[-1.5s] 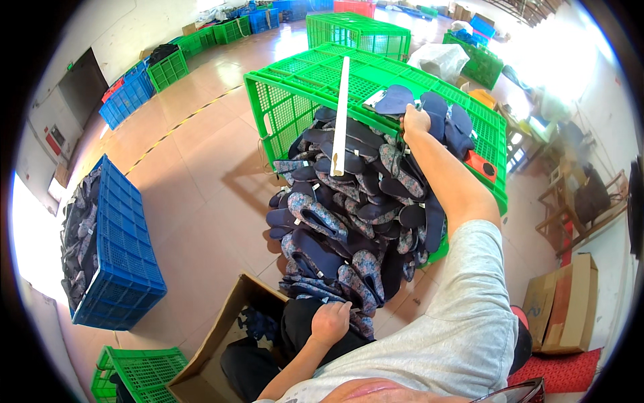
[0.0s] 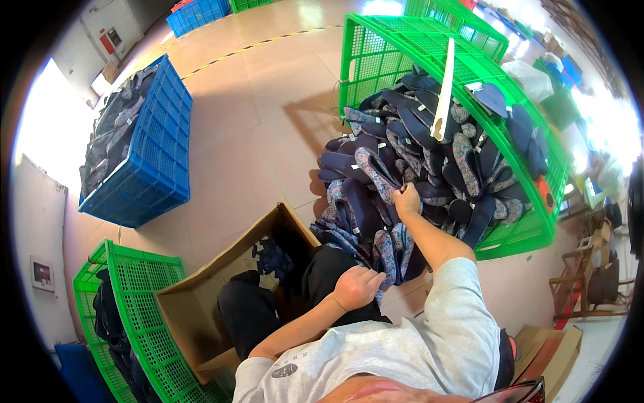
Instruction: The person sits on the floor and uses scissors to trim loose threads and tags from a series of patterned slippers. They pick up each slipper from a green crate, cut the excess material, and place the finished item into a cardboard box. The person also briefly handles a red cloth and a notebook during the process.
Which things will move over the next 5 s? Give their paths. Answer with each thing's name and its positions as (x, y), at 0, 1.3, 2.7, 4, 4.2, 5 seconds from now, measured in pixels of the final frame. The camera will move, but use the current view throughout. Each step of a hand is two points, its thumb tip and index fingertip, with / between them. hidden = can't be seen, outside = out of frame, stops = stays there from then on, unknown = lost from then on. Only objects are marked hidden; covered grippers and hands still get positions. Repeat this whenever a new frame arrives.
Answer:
floral patterned slipper: (376, 173) (241, 360) (253, 343) (257, 342) (257, 343) (241, 345)
long white stick: (444, 91) (444, 91) (495, 178) (415, 292) (409, 292) (432, 278)
small scissors: (401, 188) (298, 310) (419, 237) hidden hidden (409, 277)
left hand: (378, 282)/(383, 276) (280, 326)/(275, 316) (284, 317)/(282, 309) (278, 320)/(276, 312) (276, 322)/(274, 314) (265, 320)/(266, 313)
right hand: (399, 190)/(404, 191) (294, 316)/(293, 311) (418, 235)/(425, 225) (388, 310)/(392, 312) (384, 315)/(390, 314) (403, 273)/(400, 266)

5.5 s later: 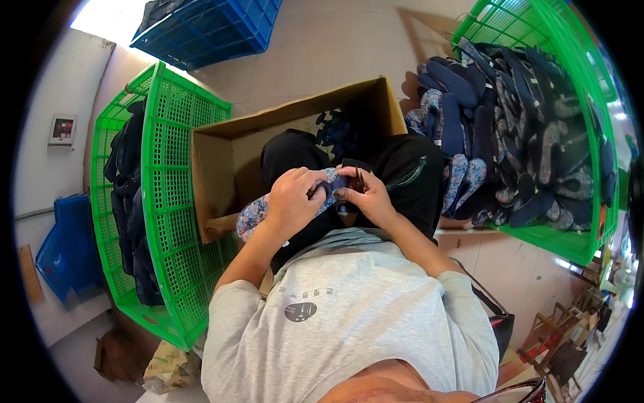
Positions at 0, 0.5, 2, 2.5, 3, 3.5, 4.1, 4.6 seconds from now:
floral patterned slipper: (287, 204) (305, 223) (311, 220) stops
small scissors: (356, 182) (370, 185) (354, 202) (354, 201) stops
left hand: (320, 189)/(324, 181) (327, 202)/(333, 192) (352, 179)/(350, 184) (356, 180)/(353, 184) (355, 180)/(353, 184) (355, 179)/(352, 184) (356, 176)/(354, 181) (339, 149)/(337, 147)
right hand: (339, 191)/(338, 174) (354, 187)/(354, 182) (356, 197)/(353, 204) stops

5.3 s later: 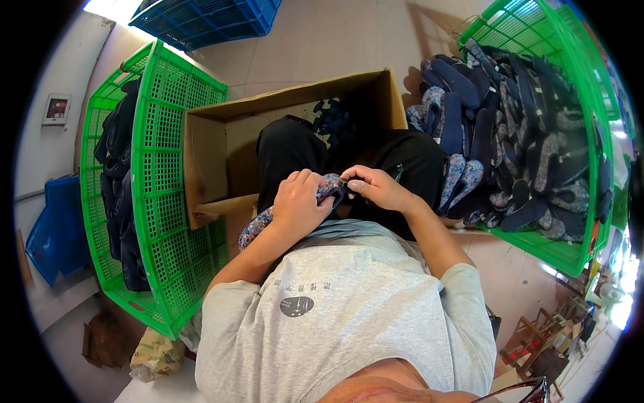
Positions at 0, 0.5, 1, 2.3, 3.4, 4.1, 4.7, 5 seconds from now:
small scissors: (348, 184) (344, 184) (343, 182) (351, 175) (355, 172) (345, 182) stops
left hand: (328, 198)/(321, 186) (325, 189)/(324, 186) (326, 188)/(322, 188) (324, 184)/(326, 179) (319, 173)/(313, 168) (322, 179)/(318, 180) stops
right hand: (349, 184)/(342, 182) (347, 187)/(341, 185) (345, 184)/(345, 187) (341, 182)/(342, 185) (354, 178)/(349, 170) (340, 190)/(342, 180) (345, 185)/(346, 180) (342, 191)/(342, 185)

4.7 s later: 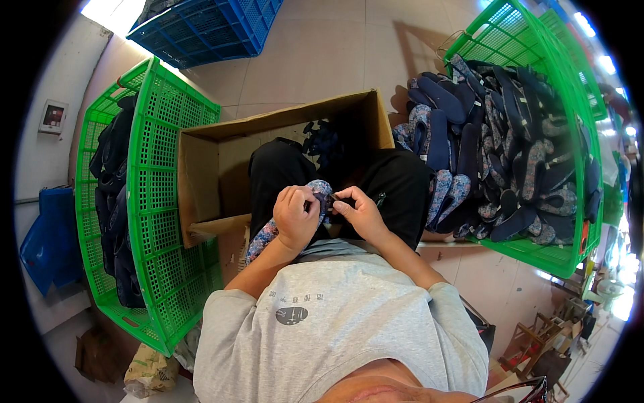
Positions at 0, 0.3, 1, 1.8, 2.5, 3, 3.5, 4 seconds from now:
floral patterned slipper: (286, 220) (285, 219) (284, 221) (298, 219) (303, 212) stops

